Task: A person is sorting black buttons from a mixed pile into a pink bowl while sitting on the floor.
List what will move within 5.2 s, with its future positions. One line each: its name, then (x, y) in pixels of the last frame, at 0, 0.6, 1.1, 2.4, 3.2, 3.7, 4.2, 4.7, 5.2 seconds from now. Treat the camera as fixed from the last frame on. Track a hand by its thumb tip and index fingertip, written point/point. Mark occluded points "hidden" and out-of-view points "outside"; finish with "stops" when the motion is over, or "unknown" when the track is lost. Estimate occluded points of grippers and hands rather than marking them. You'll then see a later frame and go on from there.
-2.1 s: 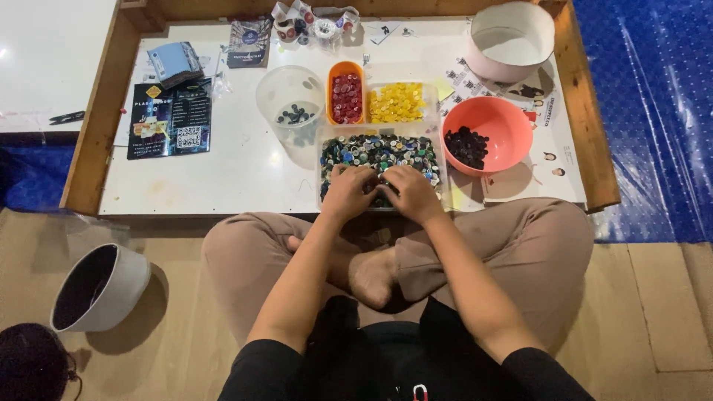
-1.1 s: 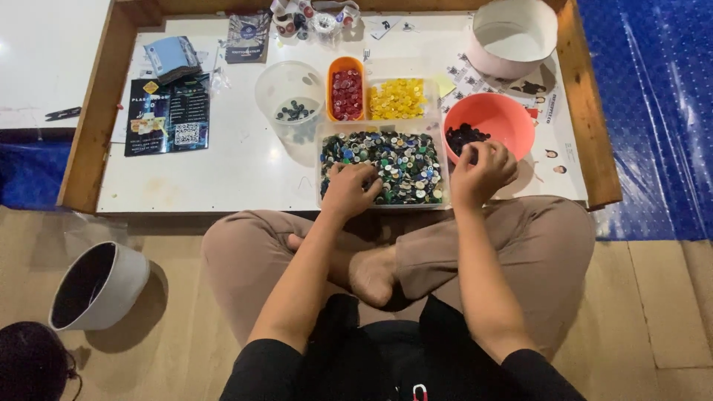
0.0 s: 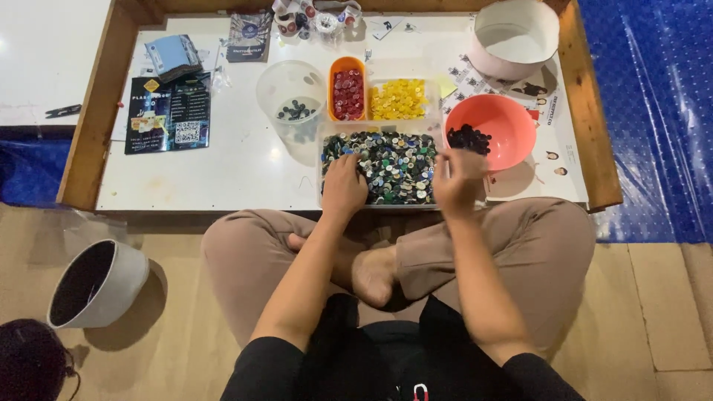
black button: hidden hidden hidden hidden hidden hidden hidden (388, 175) (475, 146)
left hand: (358, 173)/(361, 158) (368, 179)/(364, 161) (358, 174)/(371, 157) (359, 172)/(363, 165) (379, 178)/(376, 176) (360, 173)/(363, 164) (368, 174)/(366, 173) (381, 177)/(381, 175) (375, 181)/(372, 178)
right hand: (439, 154)/(440, 153) (395, 176)/(391, 170) (411, 178)/(397, 164) (432, 151)/(430, 155) (390, 180)/(388, 173) (412, 166)/(413, 165) (440, 157)/(439, 157) (388, 180)/(390, 175) (469, 152)/(475, 147)

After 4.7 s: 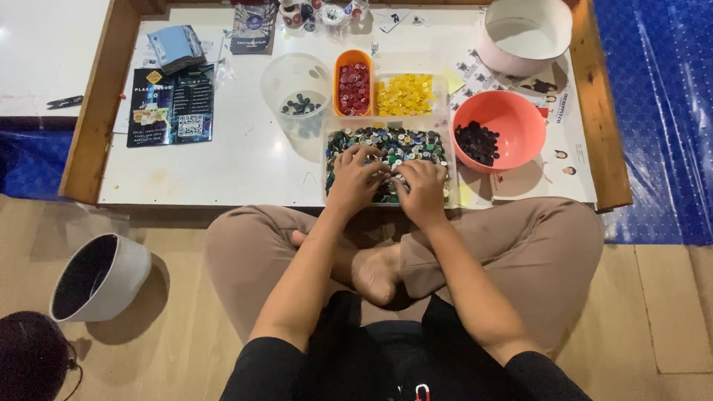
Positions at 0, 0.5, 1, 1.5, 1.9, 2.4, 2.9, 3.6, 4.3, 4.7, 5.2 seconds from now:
black button: (393, 173) (483, 144) hidden hidden hidden hidden hidden hidden hidden hidden hidden
left hand: (387, 175)/(386, 172) (380, 178)/(377, 175) (375, 169)/(372, 171) (389, 187)/(392, 167) (368, 171)/(368, 158) (367, 164)/(355, 138) (364, 159)/(354, 141) (369, 165)/(364, 157) (438, 177)/(434, 157) (391, 161)/(404, 160) (342, 166)/(351, 150)
right hand: (393, 177)/(395, 173) (476, 151)/(483, 145) (404, 173)/(400, 171) (419, 171)/(407, 157) (417, 172)/(406, 158) (386, 152)/(405, 135) (386, 172)/(379, 156) (451, 173)/(439, 157) (451, 167)/(446, 155) (444, 171)/(429, 160) (410, 170)/(399, 161)

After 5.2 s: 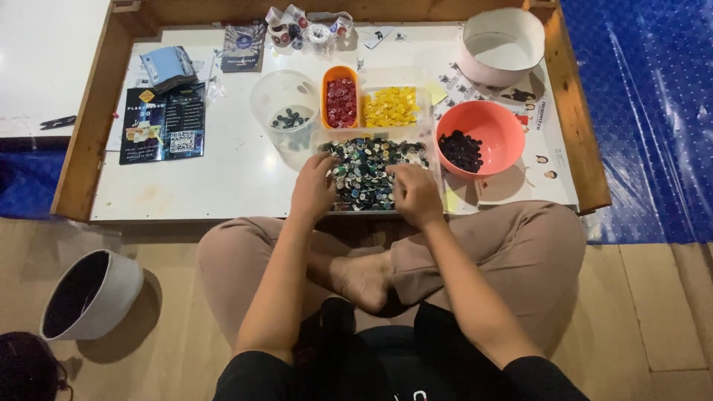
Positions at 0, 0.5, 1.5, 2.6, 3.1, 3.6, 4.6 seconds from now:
left hand: (331, 178)/(339, 162) (334, 191)/(349, 168) (357, 184)/(356, 170) (362, 190)/(356, 182) (357, 185)/(356, 178) (360, 190)/(366, 179) (364, 192)/(360, 185)
right hand: (397, 179)/(385, 171) (372, 196)/(374, 192) (390, 182)/(388, 181) (441, 158)/(442, 153) (393, 170)/(389, 169) (379, 185)/(378, 179) (369, 189)/(370, 185)

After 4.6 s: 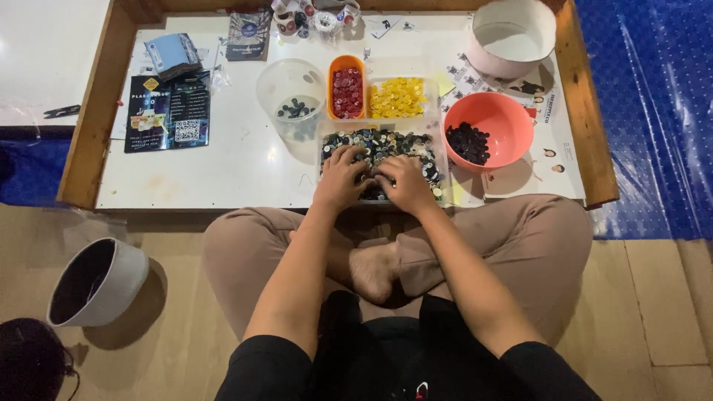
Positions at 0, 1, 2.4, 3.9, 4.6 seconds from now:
black button: hidden hidden hidden (400, 165) (481, 131)
left hand: (371, 181)/(366, 175) (375, 183)/(370, 160) (345, 171)/(359, 157) (389, 169)/(395, 165) (389, 176)/(390, 173)
right hand: (376, 178)/(376, 175) (397, 165)/(394, 160) (407, 167)/(401, 161) (398, 173)/(400, 166) (484, 133)/(467, 135)

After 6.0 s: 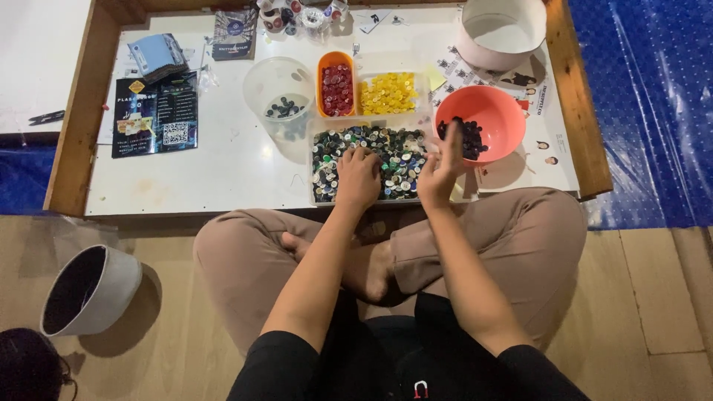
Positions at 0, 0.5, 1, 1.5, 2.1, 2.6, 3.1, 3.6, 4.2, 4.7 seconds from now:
left hand: (376, 166)/(379, 167) (384, 175)/(387, 171) (385, 173)/(386, 163) (390, 171)/(385, 171) (389, 166)/(385, 161) (382, 163)/(386, 147) (380, 167)/(384, 156) (365, 174)/(360, 157) (382, 171)/(350, 147) (392, 147)/(384, 126)
right hand: (434, 155)/(456, 125) (440, 157)/(482, 129) (440, 158)/(477, 125) (407, 162)/(395, 156) (394, 172)/(394, 162) (391, 160)/(394, 160) (454, 141)/(471, 130) (411, 157)/(404, 154) (415, 155)/(407, 154) (421, 154)/(413, 153)

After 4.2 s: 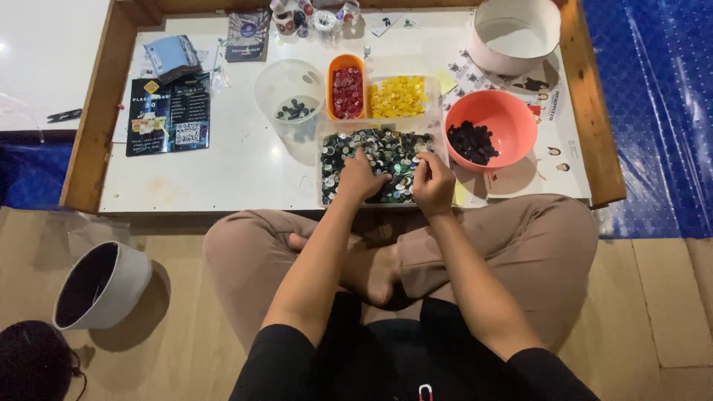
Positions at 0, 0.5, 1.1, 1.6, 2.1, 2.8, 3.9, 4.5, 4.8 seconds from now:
black button: hidden hidden hidden hidden hidden hidden (375, 162) (392, 164) (393, 165)
left hand: (390, 174)/(359, 149) (401, 150)/(394, 130) (388, 165)/(356, 153) (412, 181)/(376, 153) (404, 160)/(382, 144) (341, 153)/(345, 149) (375, 167)/(375, 162) (386, 170)/(387, 165) (390, 173)/(388, 167)
right hand: (424, 159)/(416, 157) (430, 158)/(422, 157) (430, 159)/(420, 158) (429, 160)/(420, 158) (431, 157)/(423, 156) (430, 158)/(421, 157) (398, 164)/(397, 164) (393, 170)/(391, 165) (391, 171)/(392, 168)

